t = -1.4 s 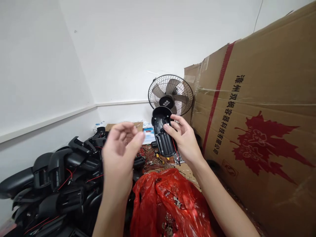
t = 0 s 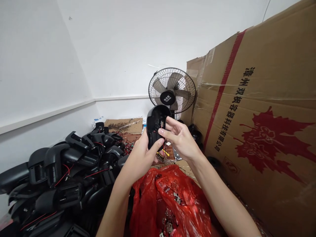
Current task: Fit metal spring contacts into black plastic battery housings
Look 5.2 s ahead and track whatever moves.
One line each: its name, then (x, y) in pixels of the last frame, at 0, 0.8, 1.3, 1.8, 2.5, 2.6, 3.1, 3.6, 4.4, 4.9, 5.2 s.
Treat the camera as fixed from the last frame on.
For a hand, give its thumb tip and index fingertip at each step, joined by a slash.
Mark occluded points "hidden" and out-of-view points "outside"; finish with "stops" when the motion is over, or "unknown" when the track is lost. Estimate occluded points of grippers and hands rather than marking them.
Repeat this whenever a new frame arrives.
black plastic battery housing: (157, 127) (156, 132) (146, 132) (125, 131) (130, 129) (131, 130) (137, 133) (138, 134) (139, 134) (142, 135) (146, 140)
small metal spring contact: hidden hidden hidden hidden hidden hidden (160, 184) (160, 182) (160, 176) (157, 172) (160, 165)
left hand: (165, 139)/(161, 130) (140, 137)/(150, 122) (122, 124)/(146, 119) (131, 123)/(120, 125) (136, 119)/(129, 118) (138, 120)/(130, 119) (146, 129)/(137, 124) unknown
right hand: (159, 129)/(156, 121) (166, 138)/(159, 120) (162, 154)/(157, 127) (148, 180)/(149, 178) (167, 217)/(165, 215) (166, 215)/(164, 213) (162, 187)/(160, 185) (161, 185)/(158, 185) (164, 176)/(155, 179) (156, 175)/(153, 174) (162, 165)/(160, 158)

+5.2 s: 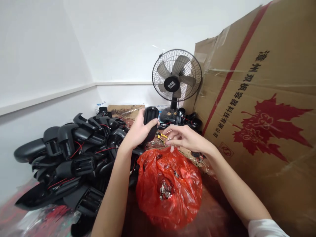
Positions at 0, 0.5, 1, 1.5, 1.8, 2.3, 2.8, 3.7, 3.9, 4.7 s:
black plastic battery housing: (151, 122) (159, 132) (166, 135) (171, 136) (172, 137) stops
small metal spring contact: (163, 145) (168, 134) (174, 121) (176, 119) (176, 120) (176, 120) hidden hidden hidden hidden
left hand: (159, 118)/(153, 113) (167, 122)/(164, 120) (173, 123)/(172, 120) (178, 128)/(177, 121) (178, 128)/(179, 122) (179, 128)/(180, 121) (179, 121)/(181, 121) (180, 119)/(182, 121) (181, 119)/(182, 121) (179, 119)/(177, 112)
right hand: (165, 144)/(163, 138) (175, 133)/(169, 131) (177, 123)/(173, 123) (180, 120)/(179, 121) (181, 120)/(179, 122) (181, 120)/(179, 122) (182, 120)/(177, 121) (182, 121)/(181, 123) (182, 121)/(182, 123) (179, 121)/(177, 128)

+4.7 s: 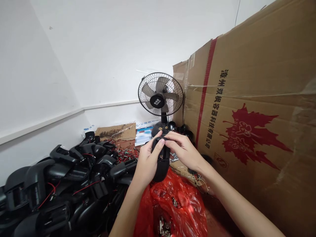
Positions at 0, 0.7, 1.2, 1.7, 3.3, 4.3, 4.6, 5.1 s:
black plastic battery housing: (161, 161) (160, 158) (161, 160) (160, 160) (98, 197) (106, 189) stops
black battery housing with red wire: hidden hidden hidden hidden hidden (175, 138) (171, 134) (149, 137)
left hand: (164, 139)/(163, 131) (163, 139)/(163, 131) (170, 152)/(161, 132) (171, 152)/(162, 131) outside/(237, 215) (175, 174)/(174, 158) (161, 142)/(156, 137) (155, 137)/(153, 131)
right hand: (165, 141)/(163, 149) (163, 140)/(160, 148) (162, 142)/(157, 144) (162, 142)/(160, 147) (109, 209)/(112, 194) (180, 141)/(177, 138) (176, 132)/(168, 131) (164, 141)/(158, 120)

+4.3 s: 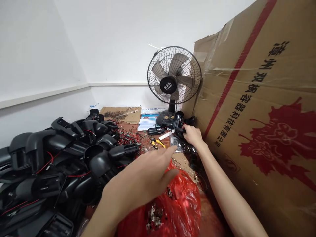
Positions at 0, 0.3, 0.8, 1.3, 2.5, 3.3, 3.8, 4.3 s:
black battery housing with red wire: (181, 129) (178, 123) (153, 123) (168, 131) (162, 127) (156, 125) (157, 126) (155, 121)
left hand: (176, 170)/(177, 151) (166, 131)/(160, 124) (160, 124)/(158, 117) (177, 135)/(173, 125) (166, 135)/(165, 123) (154, 126)/(160, 120) (155, 131)/(156, 126) (158, 131)/(158, 121)
right hand: (185, 132)/(182, 129) (184, 123)/(174, 119) (170, 130)/(166, 104) (168, 130)/(171, 132) (161, 131)/(168, 130) (161, 133)/(160, 121) (157, 189)/(154, 190) (153, 195)/(151, 200)

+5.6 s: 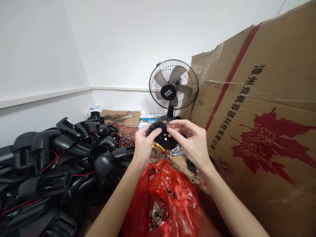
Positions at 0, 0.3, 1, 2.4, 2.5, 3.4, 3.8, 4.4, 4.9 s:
black battery housing with red wire: (163, 135) (162, 143) (164, 148) (164, 148) (164, 148) (168, 146) (169, 147) (168, 147) (169, 151)
left hand: (162, 128)/(162, 128) (167, 128)/(167, 133) (168, 136)/(169, 132) (167, 133)/(169, 133) (167, 131)/(169, 133) (168, 128)/(168, 125) (168, 128)/(169, 125) (168, 129)/(170, 126) (180, 144)/(172, 126)
right hand: (169, 129)/(169, 125) (171, 130)/(169, 130) (170, 131)/(166, 131) (170, 131)/(167, 134) (170, 131)/(167, 134) (174, 129)/(166, 132) (174, 130)/(166, 132) (174, 130)/(166, 132) (173, 134)/(165, 134)

